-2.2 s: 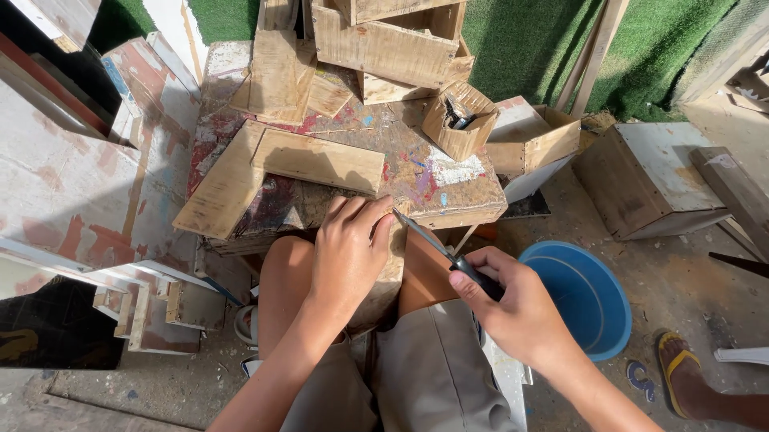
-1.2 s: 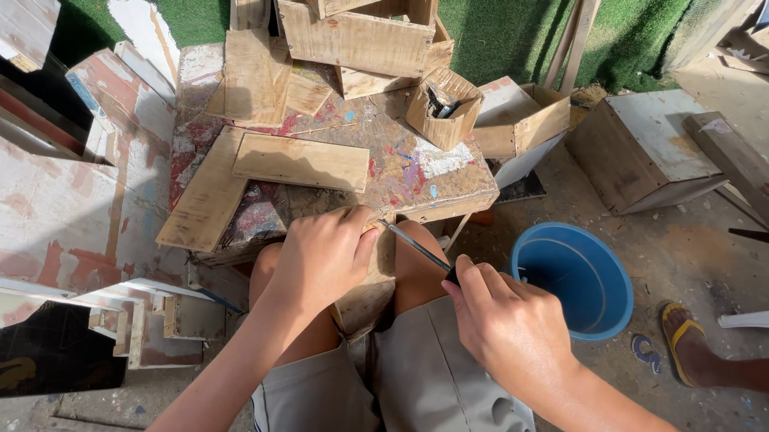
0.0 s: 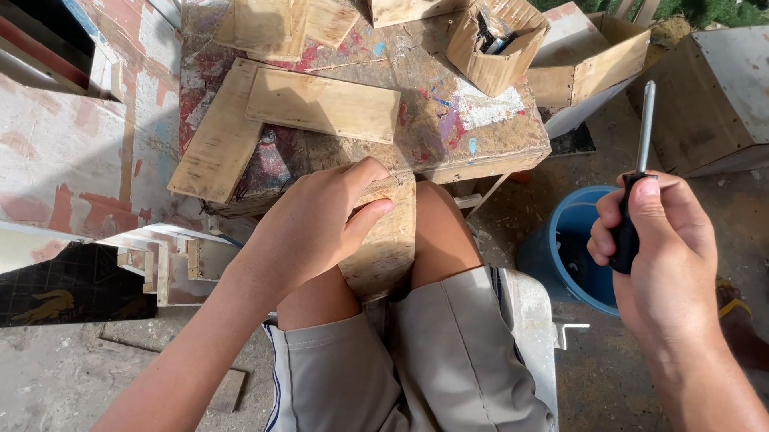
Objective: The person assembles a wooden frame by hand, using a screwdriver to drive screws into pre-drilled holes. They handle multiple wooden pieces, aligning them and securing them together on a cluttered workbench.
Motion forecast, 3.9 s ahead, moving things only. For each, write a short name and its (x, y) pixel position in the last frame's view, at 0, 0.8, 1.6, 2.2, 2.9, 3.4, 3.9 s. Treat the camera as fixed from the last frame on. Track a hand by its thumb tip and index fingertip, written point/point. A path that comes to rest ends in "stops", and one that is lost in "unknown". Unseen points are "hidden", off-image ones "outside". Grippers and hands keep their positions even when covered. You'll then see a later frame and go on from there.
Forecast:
black-handled screwdriver: (638, 178) (619, 176) (580, 204) (543, 226) (543, 224) (536, 227) (533, 230)
plywood board with a corner screw: (379, 244) (380, 238) (365, 215) stops
left hand: (385, 207)/(370, 196) (385, 206)/(376, 192) (505, 267)/(474, 274) (492, 280)/(482, 293) (509, 273)/(483, 291) (498, 274)/(475, 289) (483, 274)/(473, 286)
right hand: (641, 179)/(623, 192) (620, 178)/(608, 190) (587, 237)/(558, 216) (533, 304)/(521, 231) (502, 324)/(517, 233) (497, 311)/(509, 236) (481, 314)/(509, 241)

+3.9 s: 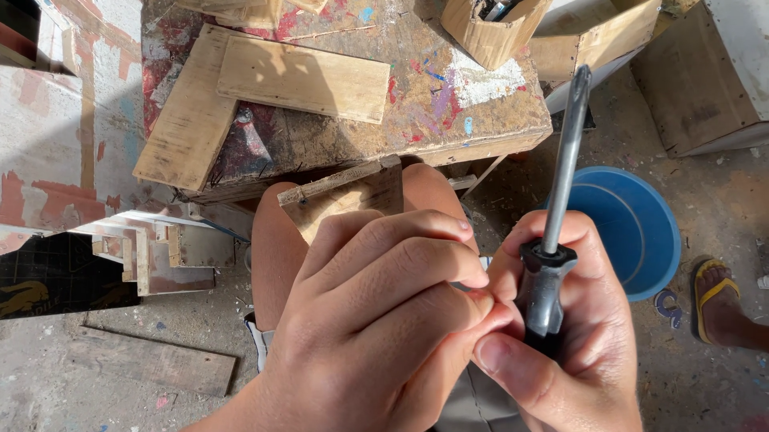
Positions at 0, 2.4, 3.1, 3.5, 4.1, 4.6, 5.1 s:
black-handled screwdriver: (550, 240) (250, 369) (346, 326) (345, 318) (514, 218) (473, 319) (479, 333)
small dark screw: hidden hidden (395, 299) (383, 304) (415, 324) (389, 311) (399, 319)
left hand: (492, 305)/(478, 315) (270, 365)/(296, 365) (402, 299)/(397, 292) (386, 307)/(385, 304) (420, 327)/(415, 333) (387, 318)/(394, 313) (397, 326)/(398, 318)
right hand: (485, 342)/(518, 251) (519, 61)/(564, 46) (417, 280)/(432, 255) (440, 287)/(439, 257) (520, 216)/(488, 239) (410, 323)/(418, 301) (415, 327)/(423, 314)

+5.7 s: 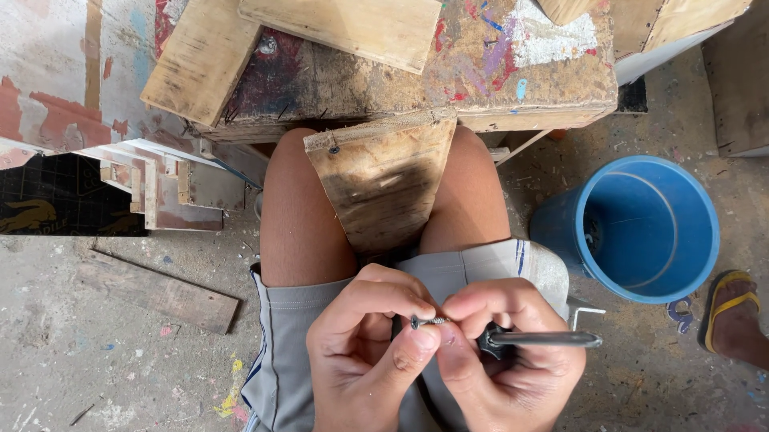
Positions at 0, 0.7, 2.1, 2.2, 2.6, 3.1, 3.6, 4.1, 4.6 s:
black-handled screwdriver: (505, 340) (505, 340) (502, 308) (498, 304) (465, 302) (481, 317) (488, 310) (494, 309) (495, 302)
small dark screw: (428, 322) (421, 316) (440, 314) (441, 314) (382, 286) (395, 293) (425, 315) (434, 320) (433, 302)
left hand: (429, 328)/(428, 316) (419, 328)/(425, 314) (437, 324)/(444, 315) (439, 322)/(444, 314) (376, 299)/(381, 284) (390, 301)/(406, 295) (423, 313)/(434, 318) (435, 327)/(447, 326) (428, 302)/(439, 300)
right hand: (443, 318)/(451, 309) (450, 334)/(445, 310) (468, 336)/(464, 320) (470, 332)/(464, 321) (454, 315)/(448, 317) (442, 328)/(423, 317) (455, 327)/(443, 330) (463, 331)/(448, 337) (480, 310)/(450, 285)

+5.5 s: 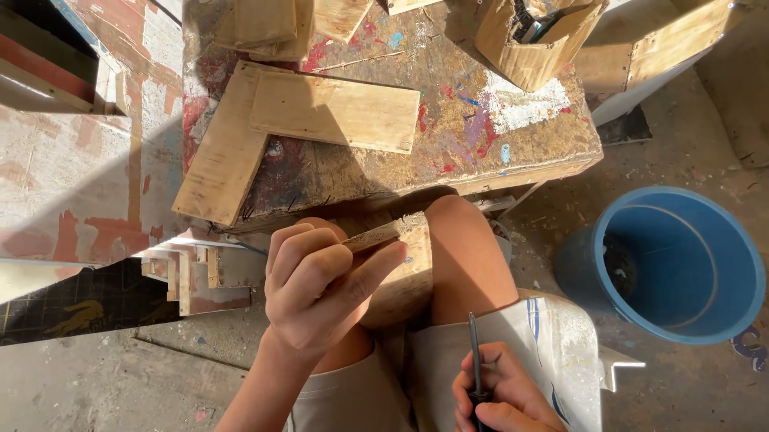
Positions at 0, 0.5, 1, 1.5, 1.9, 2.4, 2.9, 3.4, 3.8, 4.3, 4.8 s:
black-handled screwdriver: (478, 390) (479, 380) (499, 368) (464, 329) (466, 330) (479, 339) (480, 331) (480, 333) (478, 327) (481, 328) (469, 340)
small dark screw: hidden hidden hidden (403, 259) (407, 259) (406, 256) (406, 251) (409, 251) (403, 245) (394, 239) (405, 240)
left hand: (390, 246)/(398, 253) (391, 250)/(393, 252) (386, 243)/(393, 245) (393, 252)/(393, 251) (398, 245)/(384, 258) (396, 243)/(385, 254) (391, 237)/(392, 244) (406, 227)/(394, 244) (389, 224)/(393, 233) (384, 237)/(385, 221) (385, 246)/(384, 229)
right hand: (483, 407)/(467, 372) (482, 395)/(466, 362) (492, 385)/(478, 327) (465, 352)/(458, 298) (467, 350)/(460, 296) (484, 358)/(489, 327) (487, 366)/(484, 314) (488, 366)/(482, 327) (483, 358)/(496, 319) (487, 359)/(497, 332) (487, 361)/(465, 359)

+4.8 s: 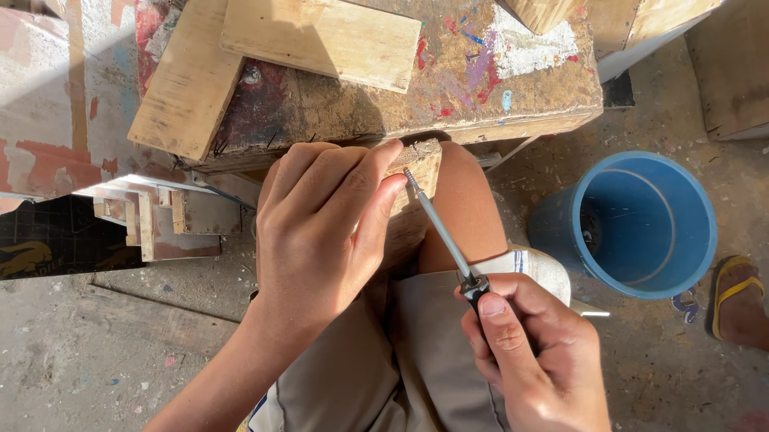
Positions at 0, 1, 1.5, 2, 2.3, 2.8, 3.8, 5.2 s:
black-handled screwdriver: (470, 280) (464, 292) (451, 295) (470, 293) (462, 305) (512, 297) (549, 313) (545, 318)
plywood board with a corner screw: (390, 216) (393, 219) (399, 219) (404, 220) (405, 228) (401, 229) (344, 221) (344, 215)
small dark screw: (407, 173) (406, 180) (406, 185) (411, 186) (419, 192) (425, 205) (437, 225) (436, 220)
left hand: (394, 170)/(395, 150) (393, 180)/(394, 160) (390, 184)/(396, 157) (398, 187)/(403, 159) (401, 195)/(405, 166) (391, 231)/(404, 170) (405, 236)/(417, 209) (405, 237)/(413, 199)
right hand: (489, 300)/(463, 298) (484, 316)/(465, 301) (469, 304)/(464, 318) (470, 314)/(484, 297) (478, 318)/(455, 317) (510, 319)/(528, 300) (569, 324)/(593, 317) (572, 373)/(620, 324)

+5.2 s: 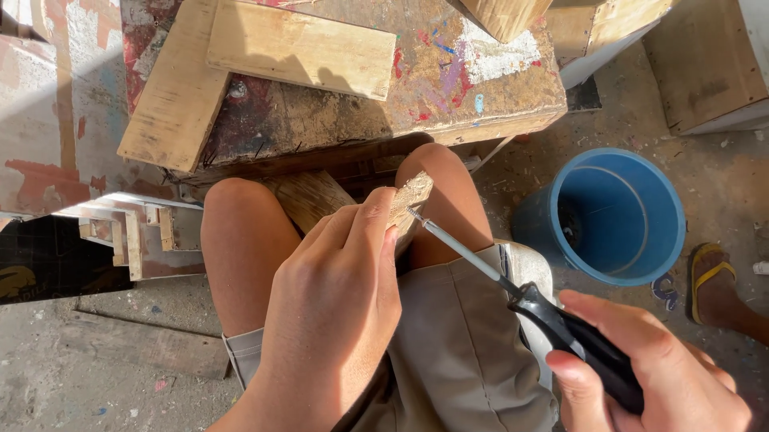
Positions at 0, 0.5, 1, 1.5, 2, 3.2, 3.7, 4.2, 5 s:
black-handled screwdriver: (519, 295) (523, 265) (536, 276) (644, 280) outside (501, 53) (490, 88) (489, 101) (504, 95)
plywood board with a corner screw: (330, 210) (393, 233) (394, 270) (420, 329) (429, 168) (337, 82) (245, 32) (230, 37) (222, 29)
small dark screw: (416, 214) (407, 195) (411, 212) (435, 182) outside outside (350, 21) (350, 39) (363, 22)
left hand: (387, 227)/(392, 192) (376, 223)/(382, 182) (372, 230)/(376, 193) (381, 252)/(360, 303) outside (339, 45)/outside (339, 60)/(315, 42) (336, 74)/(324, 59) (326, 74)/(330, 64)
right hand: (545, 341)/(584, 294) (602, 318)/(603, 268) (589, 341)/(618, 287) (729, 361)/outside outside (570, 113)/(621, 43) (569, 129)/(551, 133) (557, 144)/(543, 152) (529, 150)/(548, 100)

